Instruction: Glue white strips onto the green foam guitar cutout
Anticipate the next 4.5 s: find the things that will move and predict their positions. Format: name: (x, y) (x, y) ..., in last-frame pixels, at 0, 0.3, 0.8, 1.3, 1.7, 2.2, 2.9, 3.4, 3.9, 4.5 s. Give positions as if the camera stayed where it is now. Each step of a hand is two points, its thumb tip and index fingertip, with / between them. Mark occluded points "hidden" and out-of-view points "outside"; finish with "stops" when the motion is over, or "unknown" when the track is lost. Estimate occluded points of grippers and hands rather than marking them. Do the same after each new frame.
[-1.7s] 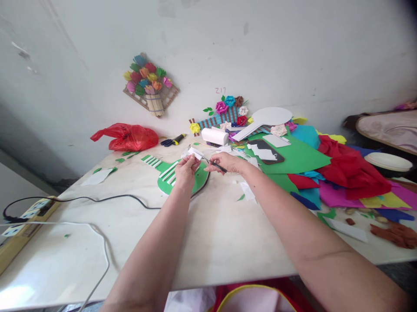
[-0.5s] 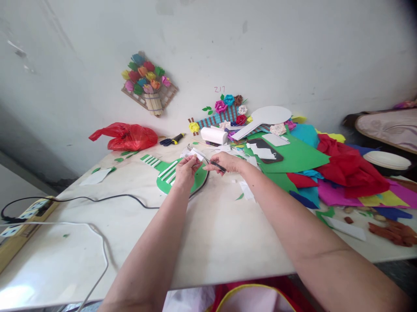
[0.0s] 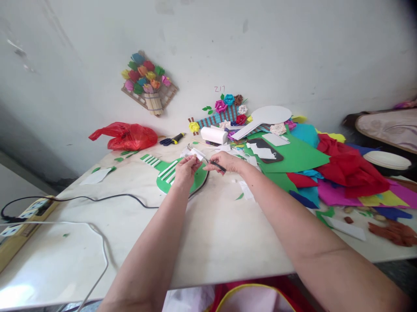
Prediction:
black-handled scissors: (208, 160) (208, 160) (209, 160) (210, 161) (210, 160) (209, 160) (223, 163) (214, 151) (223, 147) (214, 147)
left hand: (197, 155)/(196, 158) (197, 155)/(195, 158) (195, 155)/(193, 157) (201, 157)/(199, 160) (199, 157)/(195, 158) (197, 155)/(195, 153) (190, 155)/(188, 154) (207, 154)/(205, 157) (206, 157)/(196, 154) (203, 155)/(197, 152)
right hand: (204, 171)/(212, 170) (204, 170)/(212, 170) (205, 171)/(211, 169) (206, 171)/(215, 170) (205, 169)/(214, 169) (204, 170)/(214, 169) (224, 172)/(227, 173) (208, 160)/(209, 154) (221, 158)/(225, 153) (208, 158)/(210, 152)

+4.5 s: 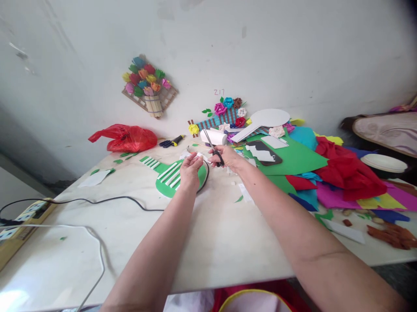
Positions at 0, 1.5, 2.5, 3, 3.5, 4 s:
black-handled scissors: (214, 150) (213, 148) (212, 149) (207, 160) (204, 162) (204, 160)
small white foam strip: (201, 157) (205, 160) (199, 155) (190, 155) stops
left hand: (202, 158)/(197, 155) (203, 162)/(205, 161) (201, 158)/(200, 160) (191, 158)/(191, 158) (189, 157)/(189, 157) (188, 158)/(188, 157)
right hand: (208, 161)/(210, 154) (209, 158)/(207, 148) (205, 158)/(208, 153) (205, 167)/(207, 168) (202, 174)/(209, 168) (202, 174)/(209, 166)

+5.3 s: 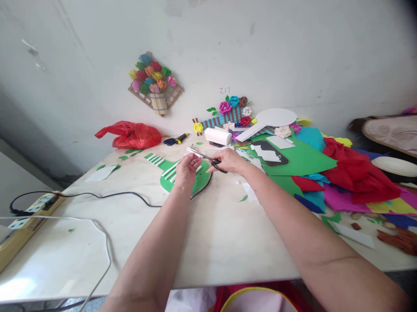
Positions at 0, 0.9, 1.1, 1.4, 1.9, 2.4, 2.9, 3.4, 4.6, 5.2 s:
black-handled scissors: (208, 158) (207, 158) (207, 158) (207, 158) (208, 158) (209, 157) (226, 153) (228, 154) (215, 148) (216, 147)
small white foam strip: (194, 152) (195, 152) (195, 152) (196, 154) (198, 154) (200, 153) (213, 150) (214, 155) (205, 155) (203, 154)
left hand: (193, 155)/(193, 155) (196, 155)/(196, 156) (197, 155)/(197, 155) (194, 154)/(194, 155) (198, 155)/(198, 156) (200, 154)/(200, 154) (214, 149)/(213, 149) (209, 157)/(211, 156) (204, 157)/(204, 157) (202, 157)/(202, 157)
right hand: (207, 171)/(214, 166) (205, 170)/(213, 166) (205, 170)/(213, 166) (207, 171)/(214, 167) (206, 170)/(212, 165) (208, 168)/(215, 166) (221, 162)/(230, 162) (224, 164)/(232, 162) (209, 160)/(212, 153) (209, 156)/(213, 150)

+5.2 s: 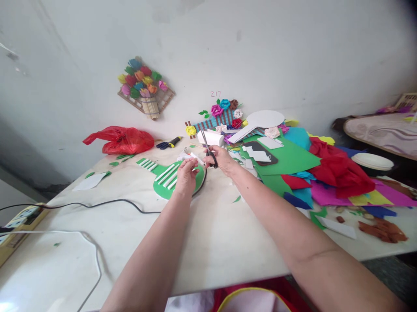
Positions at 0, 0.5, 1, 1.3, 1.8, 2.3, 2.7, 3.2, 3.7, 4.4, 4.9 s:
black-handled scissors: (208, 150) (204, 161) stops
small white foam strip: (196, 158) (190, 156) (188, 156) (188, 156) (187, 156) (187, 155) (188, 155) (188, 156) stops
left hand: (195, 160)/(195, 160) (188, 158)/(187, 158) (186, 158)/(186, 158) (187, 158)/(186, 158) (186, 159)/(186, 158) (186, 159)/(186, 158) (187, 158)/(186, 158) (187, 159)/(186, 159) (188, 159)/(187, 160) (191, 159)/(189, 159) (194, 160)/(192, 159)
right hand: (201, 159)/(205, 153) (201, 170)/(206, 167) (202, 173)/(205, 170) (202, 173)/(205, 170) (201, 173)/(205, 170) (201, 173)/(205, 170) (203, 173)/(206, 169) (203, 174)/(207, 169) stops

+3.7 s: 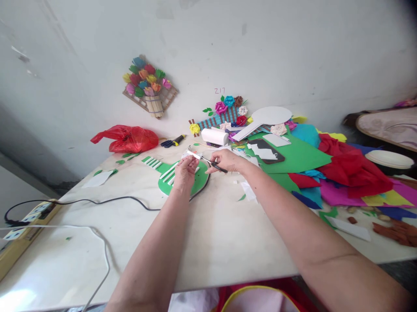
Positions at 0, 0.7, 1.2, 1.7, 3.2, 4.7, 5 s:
black-handled scissors: (208, 160) (208, 160) (207, 159) (207, 159) (218, 158) (228, 166) (228, 166)
small white foam strip: (194, 154) (196, 155) (196, 154) (196, 154) (194, 175) (194, 170) (215, 148)
left hand: (192, 157)/(191, 157) (195, 157)/(193, 157) (198, 158)/(196, 157) (198, 158)/(197, 157) (209, 158)/(209, 156) (189, 156)/(190, 158) (201, 152)/(199, 155)
right hand: (207, 173)/(213, 167) (206, 172)/(213, 166) (206, 171)/(213, 165) (206, 170)/(214, 165) (214, 169)/(220, 163) (191, 170)/(195, 173) (214, 144)/(215, 146)

